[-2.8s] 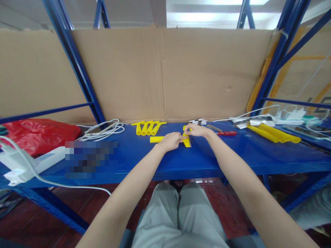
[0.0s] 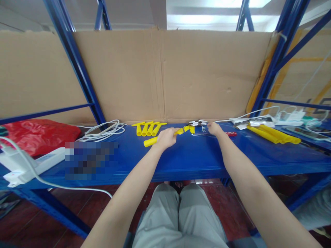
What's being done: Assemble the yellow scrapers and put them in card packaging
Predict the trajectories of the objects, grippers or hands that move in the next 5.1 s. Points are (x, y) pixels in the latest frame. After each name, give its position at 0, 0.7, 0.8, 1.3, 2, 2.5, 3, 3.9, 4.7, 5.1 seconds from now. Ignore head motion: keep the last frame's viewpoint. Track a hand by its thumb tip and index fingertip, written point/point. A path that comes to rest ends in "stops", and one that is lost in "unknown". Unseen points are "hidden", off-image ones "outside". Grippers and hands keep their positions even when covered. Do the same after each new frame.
yellow scraper: (164, 137) (164, 137) (164, 137) (164, 138) (161, 126) (167, 144) (168, 145) (168, 144) (165, 142) (164, 144)
left hand: (175, 134)/(180, 129) (175, 134)/(181, 130) (175, 134)/(181, 130) (176, 135)/(182, 130) (169, 118)/(167, 120) (172, 132)/(172, 128) (175, 136)/(178, 132) (175, 134)/(176, 131) (170, 133)/(170, 130) (171, 135)/(171, 133)

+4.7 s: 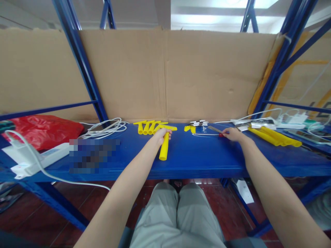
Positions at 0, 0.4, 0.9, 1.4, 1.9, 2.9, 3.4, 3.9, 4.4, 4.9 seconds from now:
red-handled screwdriver: (218, 135) (215, 135) (204, 133) (204, 133) (203, 133) (198, 133) (197, 134) (194, 134) (194, 131) (192, 129)
left hand: (171, 132)/(171, 129) (172, 135)/(172, 133) (171, 135)/(173, 135) (172, 136)/(174, 135) (173, 136)/(173, 135) (169, 136)/(172, 136) (169, 136)/(171, 136) (166, 134)/(168, 134) stops
right hand: (221, 135)/(220, 135) (217, 136)/(217, 136) (208, 133)/(206, 132) (207, 134)/(205, 132) (207, 134)/(205, 134) (203, 133)/(200, 134) (200, 135)/(205, 134) (199, 134)/(201, 130) (204, 127)/(204, 125) (203, 119)/(206, 124)

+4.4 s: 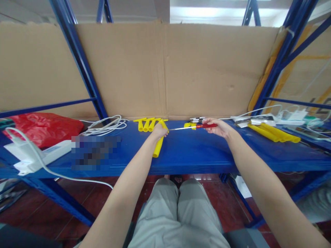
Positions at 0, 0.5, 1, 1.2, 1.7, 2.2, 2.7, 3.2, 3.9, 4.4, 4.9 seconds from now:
right hand: (204, 124)/(204, 121) (203, 115)/(206, 121) (205, 120)/(205, 123) (205, 119)/(206, 123) (203, 119)/(204, 124) (202, 120)/(204, 123) (204, 114)/(208, 120) (206, 111)/(205, 118) (204, 113)/(205, 121) (206, 114)/(204, 116) (203, 117)/(205, 123)

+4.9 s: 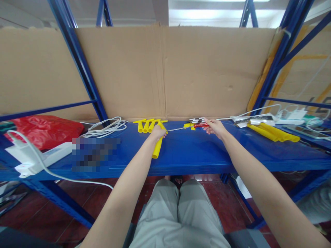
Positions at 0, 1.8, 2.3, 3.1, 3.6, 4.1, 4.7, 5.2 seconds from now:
red-handled screwdriver: (192, 127) (191, 124) (191, 122) (191, 124) (191, 123) (192, 124) (193, 126) (198, 122)
right hand: (202, 117)/(204, 124) (204, 112)/(204, 118) (204, 113)/(205, 117) (205, 113)/(205, 116) (206, 112)/(209, 120) (206, 113)/(210, 122) (206, 117)/(206, 123) (215, 119)/(214, 120)

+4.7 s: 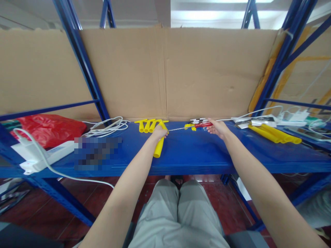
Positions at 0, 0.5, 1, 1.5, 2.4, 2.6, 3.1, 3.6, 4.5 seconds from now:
yellow scraper: (161, 139) (160, 138) (161, 138) (163, 132) (165, 135) stops
red-handled screwdriver: (194, 127) (199, 122) (202, 130) (205, 133) stops
left hand: (167, 133)/(169, 133) (164, 131)/(164, 130) (166, 131)/(166, 130) (169, 126)/(167, 119) (171, 134)/(178, 130) (171, 134)/(178, 130) (173, 135)/(179, 131) stops
right hand: (207, 118)/(207, 124) (217, 119)/(215, 121) (215, 123)/(216, 126) (211, 126)/(214, 127) (215, 129)/(216, 130) (211, 124)/(208, 125) (206, 129)/(204, 129) (205, 129)/(204, 125) (184, 131)/(184, 133)

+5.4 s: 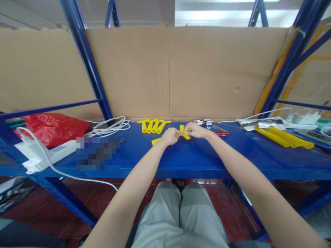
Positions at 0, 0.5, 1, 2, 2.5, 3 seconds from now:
right hand: (185, 133)/(186, 135) (185, 133)/(185, 134) (189, 126)/(188, 123) (212, 129)/(208, 128) (211, 130)/(207, 128) (211, 130)/(207, 130)

